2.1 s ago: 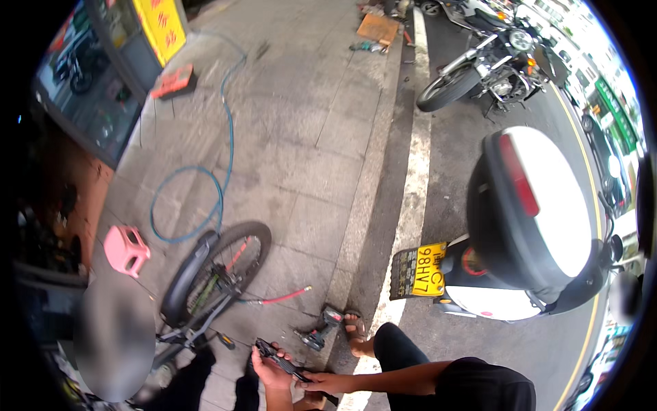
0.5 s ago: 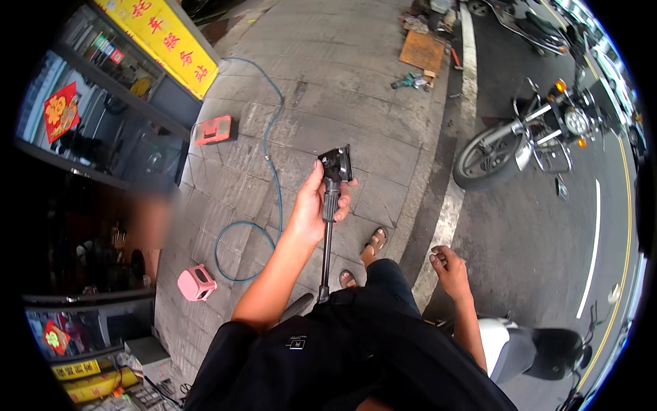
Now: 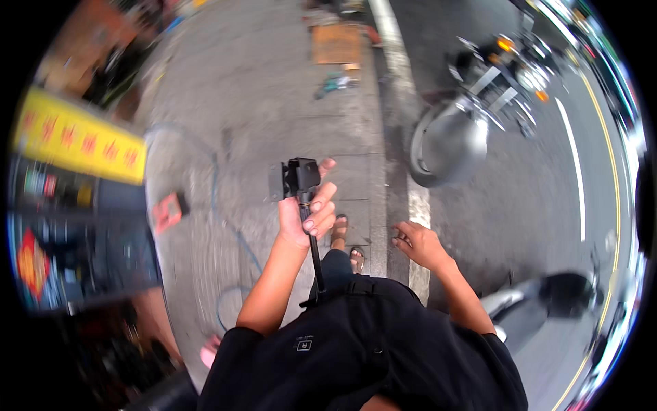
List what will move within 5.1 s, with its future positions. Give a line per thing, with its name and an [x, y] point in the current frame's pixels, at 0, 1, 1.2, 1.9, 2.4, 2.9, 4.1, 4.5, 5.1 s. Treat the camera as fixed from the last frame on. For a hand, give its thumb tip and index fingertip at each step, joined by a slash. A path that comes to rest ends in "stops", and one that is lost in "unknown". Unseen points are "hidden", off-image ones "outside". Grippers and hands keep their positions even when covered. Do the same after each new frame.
black bicycle kickstand: [306, 214] [544, 199] [548, 191] [579, 147] [578, 120] [563, 103] [553, 127] [549, 117] [563, 103]
metal needle-nose pliers: hidden [518, 107] [518, 107] [518, 107] [518, 107] [518, 107] hidden [519, 123] [558, 101]
left hand: [296, 172]/[335, 162] [552, 183]/[556, 195] [553, 175]/[558, 190] [580, 144]/[579, 151] [578, 121]/[577, 123] [561, 99]/[562, 104] [549, 125]/[552, 130] [545, 113]/[551, 120] [559, 97]/[561, 101]
right hand: [396, 245]/[397, 233] [542, 231]/[541, 230] [561, 207]/[560, 204] [582, 151]/[583, 147] [579, 122]/[577, 116] [562, 106]/[558, 105] [510, 113]/[509, 114] [517, 127]/[517, 129] [557, 108]/[557, 113]

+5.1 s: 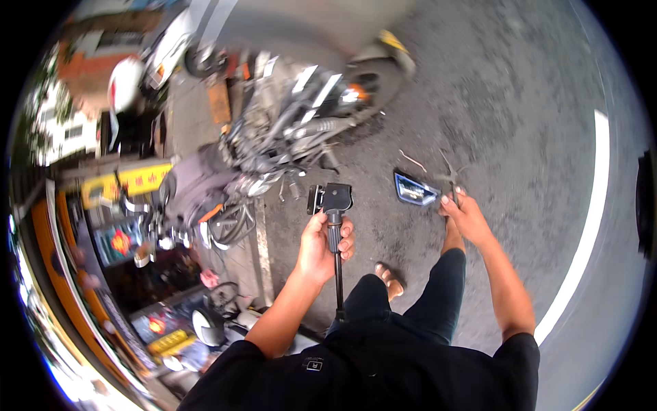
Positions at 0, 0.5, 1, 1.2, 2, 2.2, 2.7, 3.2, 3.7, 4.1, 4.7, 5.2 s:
black bicycle kickstand: [335, 235] [215, 337] [220, 336] [214, 338] [215, 325] [212, 318] [196, 314] [180, 298] [165, 260] [157, 223] [155, 195] [171, 176]
metal needle-nose pliers: [452, 177] [185, 330] [186, 346] [181, 344] [188, 329] [186, 324] [169, 318] [159, 295] [153, 257] [144, 227] [139, 197] [151, 170]
left hand: [323, 210]/[340, 220] [198, 329]/[201, 317] [210, 333]/[211, 327] [205, 337]/[206, 328] [211, 326]/[209, 321] [208, 318]/[207, 313] [193, 316]/[192, 311] [176, 297]/[176, 292] [160, 256]/[162, 253] [151, 221]/[153, 217] [151, 189]/[156, 188] [176, 168]/[177, 174]
right hand: [443, 198]/[444, 210] [224, 308]/[232, 292] [212, 323]/[216, 316] [206, 322]/[209, 315] [204, 314]/[208, 308] [201, 309]/[207, 307] [182, 304]/[185, 302] [176, 289]/[179, 290] [169, 256]/[174, 256] [160, 226]/[162, 222] [154, 200]/[158, 198] [166, 179]/[167, 178]

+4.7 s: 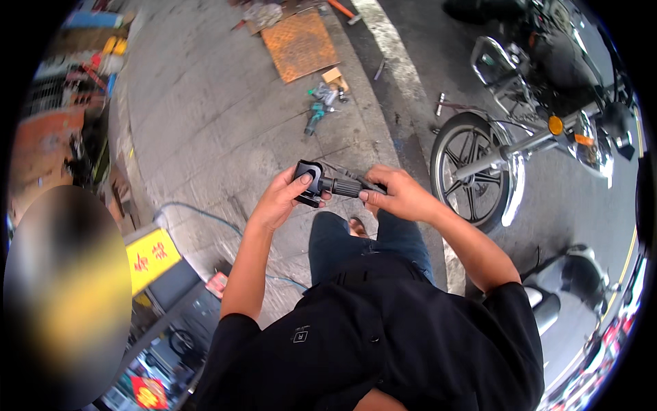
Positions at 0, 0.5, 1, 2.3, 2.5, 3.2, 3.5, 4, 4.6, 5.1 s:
black bicycle kickstand: [345, 187] [365, 115] [301, 129] [353, 92] [352, 88] [357, 96] [357, 89] [364, 99] [365, 99] [362, 104]
metal needle-nose pliers: [361, 181] [377, 94] [315, 115] [346, 117] [345, 122] [347, 124] [344, 128] [345, 126] [345, 119] [340, 116]
left hand: [307, 175]/[320, 171] [350, 104]/[362, 118] [283, 135]/[292, 138] [343, 90]/[354, 94] [342, 86]/[354, 90] [349, 91]/[358, 100] [350, 87]/[360, 93] [355, 96]/[364, 103] [349, 87]/[364, 104] [350, 92]/[351, 106]
right hand: [362, 198]/[371, 187] [380, 112]/[391, 105] [311, 118]/[318, 124] [342, 129]/[347, 128] [340, 134]/[346, 133] [341, 133]/[344, 135] [338, 138]/[342, 141] [337, 134]/[342, 136] [341, 127]/[346, 128] [335, 127]/[341, 125]

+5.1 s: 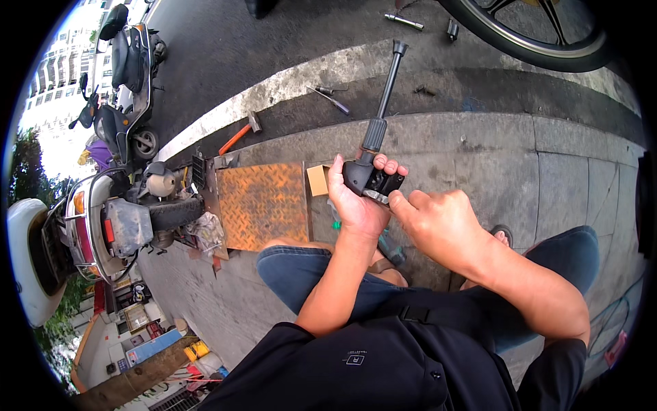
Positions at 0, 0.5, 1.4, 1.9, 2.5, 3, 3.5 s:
black bicycle kickstand: [375, 135] [380, 141] [393, 140] [418, 187] [423, 205] [425, 222] [434, 226]
metal needle-nose pliers: [386, 199] [392, 203] [397, 211] [400, 244] [400, 254] [404, 271] [409, 282]
left hand: [337, 156]/[371, 163] [348, 159]/[377, 159] [346, 152]/[382, 139] [382, 187]/[408, 185] [392, 197]/[417, 202] [382, 209]/[415, 219] [417, 254]/[417, 230]
right hand: [410, 223]/[411, 207] [412, 216]/[417, 209] [402, 222]/[404, 209] [402, 254]/[411, 246] [400, 269]/[409, 254] [426, 238]/[425, 213] [429, 242]/[439, 222]

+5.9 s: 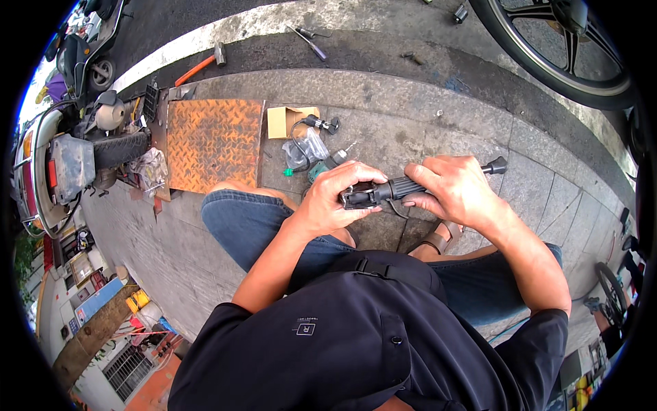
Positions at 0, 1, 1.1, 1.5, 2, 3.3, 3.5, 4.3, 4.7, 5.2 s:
black bicycle kickstand: [404, 186] [395, 181] [394, 179] [395, 161] [427, 156] [397, 173] [398, 167] [369, 185] stops
left hand: [376, 211]/[381, 180] [367, 201]/[367, 172] [365, 195]/[366, 169] [358, 157]/[370, 154] [420, 160]/[425, 155] [410, 178]/[401, 162] [403, 173]/[401, 163] [386, 202]/[381, 178] [389, 196]/[388, 169] [394, 189]/[389, 162]
right hand: [409, 204]/[418, 177] [399, 197]/[411, 174] [397, 196]/[407, 171] [398, 177]/[401, 148] [432, 159]/[435, 151] [417, 127]/[416, 142] [423, 139]/[413, 146] [394, 203]/[394, 169] [399, 195]/[396, 161] [390, 191]/[387, 164]

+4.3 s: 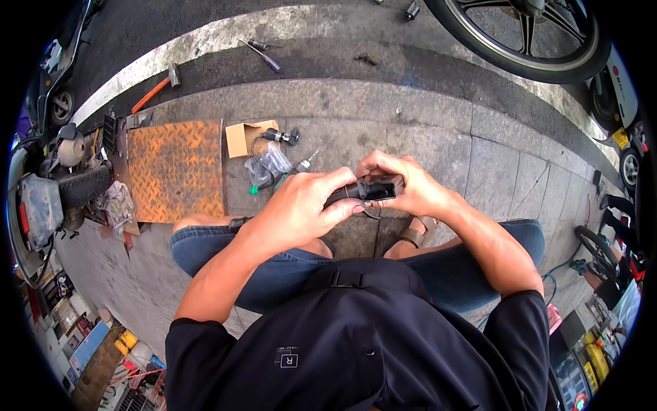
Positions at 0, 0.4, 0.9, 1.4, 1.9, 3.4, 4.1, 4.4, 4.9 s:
black bicycle kickstand: [340, 193] [341, 189] [337, 189] [323, 147] [344, 140] [337, 172] [331, 196] [320, 199] [294, 200]
metal needle-nose pliers: [371, 213] [371, 213] [371, 213] [371, 213] [371, 213] [371, 213] [371, 213] [371, 213] [356, 198]
left hand: [359, 208]/[351, 185] [362, 202]/[357, 175] [365, 193]/[357, 167] [347, 150]/[331, 126] [363, 143]/[349, 117] [332, 135]/[335, 116] [317, 120]/[316, 114] [324, 145]/[321, 137] [296, 159]/[293, 154]
right hand: [368, 208]/[362, 174] [371, 199]/[363, 165] [361, 196]/[355, 170] [374, 142]/[384, 123] [389, 118]/[379, 126] [362, 122]/[347, 117] [351, 135]/[334, 134] [336, 147]/[328, 149] [362, 209]/[365, 195]

